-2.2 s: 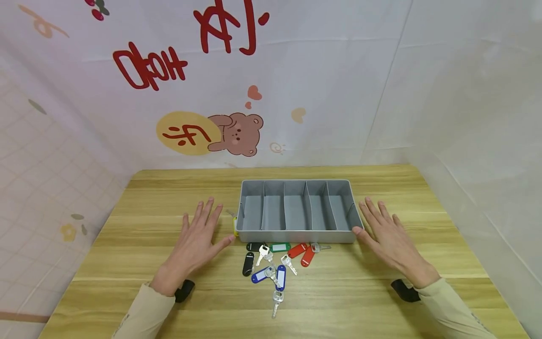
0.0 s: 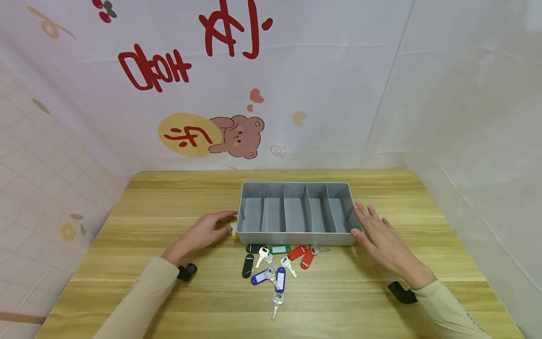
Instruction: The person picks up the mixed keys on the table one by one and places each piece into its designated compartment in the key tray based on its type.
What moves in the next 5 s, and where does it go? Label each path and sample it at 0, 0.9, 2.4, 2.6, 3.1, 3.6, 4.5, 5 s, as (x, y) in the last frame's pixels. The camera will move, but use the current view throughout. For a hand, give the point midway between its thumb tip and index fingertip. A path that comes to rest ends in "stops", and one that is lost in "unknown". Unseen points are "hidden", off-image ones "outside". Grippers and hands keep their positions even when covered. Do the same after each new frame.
key with yellow tag: (234, 231) (234, 231) (222, 226) (222, 224) (225, 220) (240, 212) (250, 212) (250, 215)
left hand: (234, 221) (234, 224) (221, 221) (219, 220) (223, 212) (236, 206) (249, 205) (251, 208)

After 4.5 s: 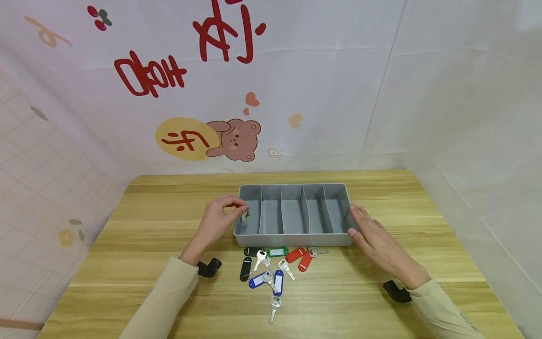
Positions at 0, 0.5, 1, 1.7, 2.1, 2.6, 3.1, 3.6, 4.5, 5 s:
key with yellow tag: (246, 215) (247, 218) (248, 226) stops
left hand: (246, 208) (249, 211) (248, 206) (244, 229) (245, 242) (243, 259) (249, 271) (250, 277) stops

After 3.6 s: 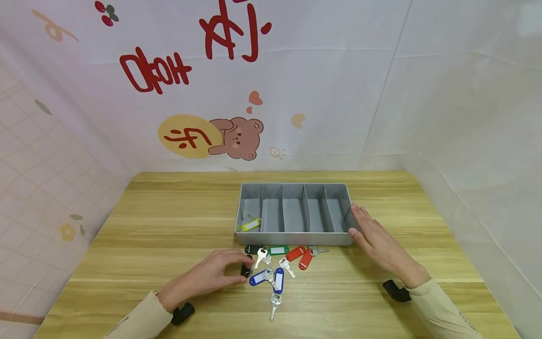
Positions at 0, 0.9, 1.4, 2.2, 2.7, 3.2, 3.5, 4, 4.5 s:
key with black tag: (246, 268) (246, 269) (247, 266) (248, 264) (249, 265) (249, 267) (251, 270) (262, 257) (270, 237)
left hand: (251, 275) (250, 277) (248, 276) (246, 274) (245, 272) (247, 270) (250, 268) (259, 254) (268, 233)

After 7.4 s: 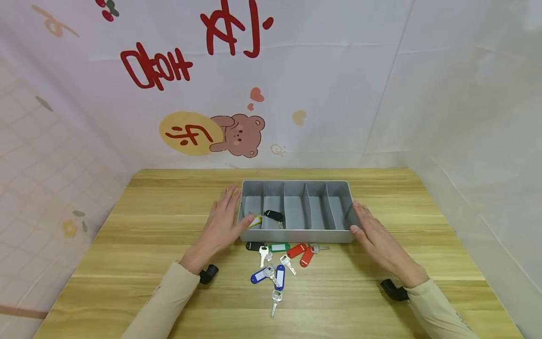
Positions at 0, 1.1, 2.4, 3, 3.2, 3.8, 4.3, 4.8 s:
key with blue tag: (263, 275) (263, 275) (263, 275) (264, 274) (264, 274) (264, 275) (272, 268) (290, 260)
right hand: (356, 216) (309, 241) (271, 269) (272, 272) (272, 272) (273, 272) (277, 265) (289, 253)

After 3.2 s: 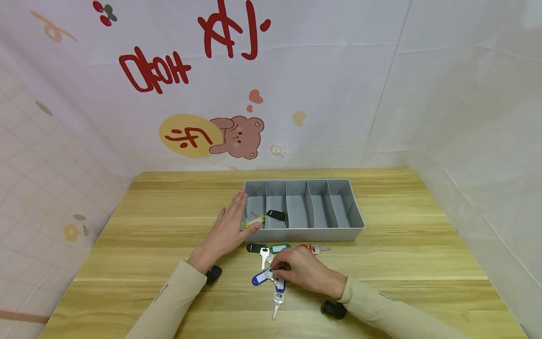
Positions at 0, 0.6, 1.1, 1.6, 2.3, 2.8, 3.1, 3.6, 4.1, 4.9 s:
key with blue tag: (264, 276) (264, 277) (272, 269) (290, 262) (303, 242) (313, 222) (312, 216) (304, 207) stops
right hand: (272, 273) (273, 274) (277, 267) (289, 255) (304, 237) (316, 218) (314, 209) (307, 202) (304, 201) (302, 203)

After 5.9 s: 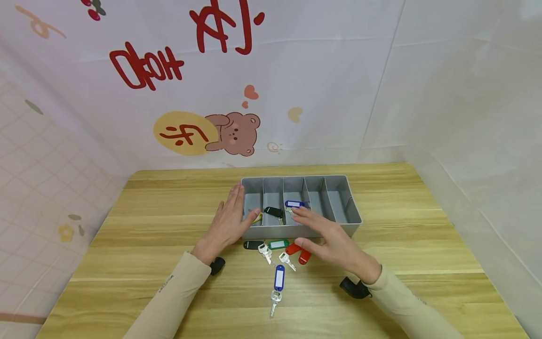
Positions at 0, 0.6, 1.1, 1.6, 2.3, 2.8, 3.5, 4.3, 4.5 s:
key with blue tag: (278, 287) (278, 287) (278, 287) (277, 291) (276, 297) (277, 295) (284, 286) (290, 276) (293, 270)
right hand: (294, 231) (281, 265) (273, 288) (270, 297) (275, 300) (275, 293) (279, 285) (285, 275) (288, 269)

